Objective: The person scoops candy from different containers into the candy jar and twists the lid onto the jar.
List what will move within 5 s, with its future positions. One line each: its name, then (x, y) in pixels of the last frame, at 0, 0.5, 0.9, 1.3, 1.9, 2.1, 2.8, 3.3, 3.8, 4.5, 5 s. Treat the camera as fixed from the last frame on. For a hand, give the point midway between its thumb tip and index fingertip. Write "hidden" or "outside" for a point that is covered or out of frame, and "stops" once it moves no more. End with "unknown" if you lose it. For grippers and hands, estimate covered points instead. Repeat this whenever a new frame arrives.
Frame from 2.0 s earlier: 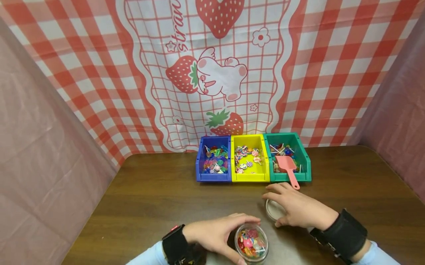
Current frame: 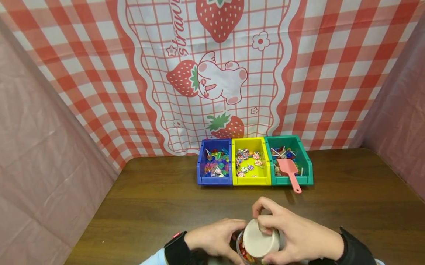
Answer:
round cream jar lid: (260, 239) (256, 244) (255, 245) stops
right hand: (270, 245) (269, 258) (268, 260) (257, 262) (255, 258) (254, 257) (250, 252) outside (253, 256) (259, 261) (255, 256)

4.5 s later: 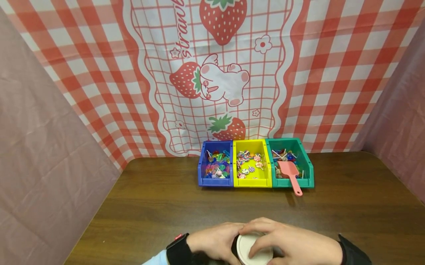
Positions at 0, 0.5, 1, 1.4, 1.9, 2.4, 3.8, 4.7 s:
right hand: (260, 262) (255, 257) (260, 262) (259, 262) (256, 255) (261, 261) (254, 257) (256, 260)

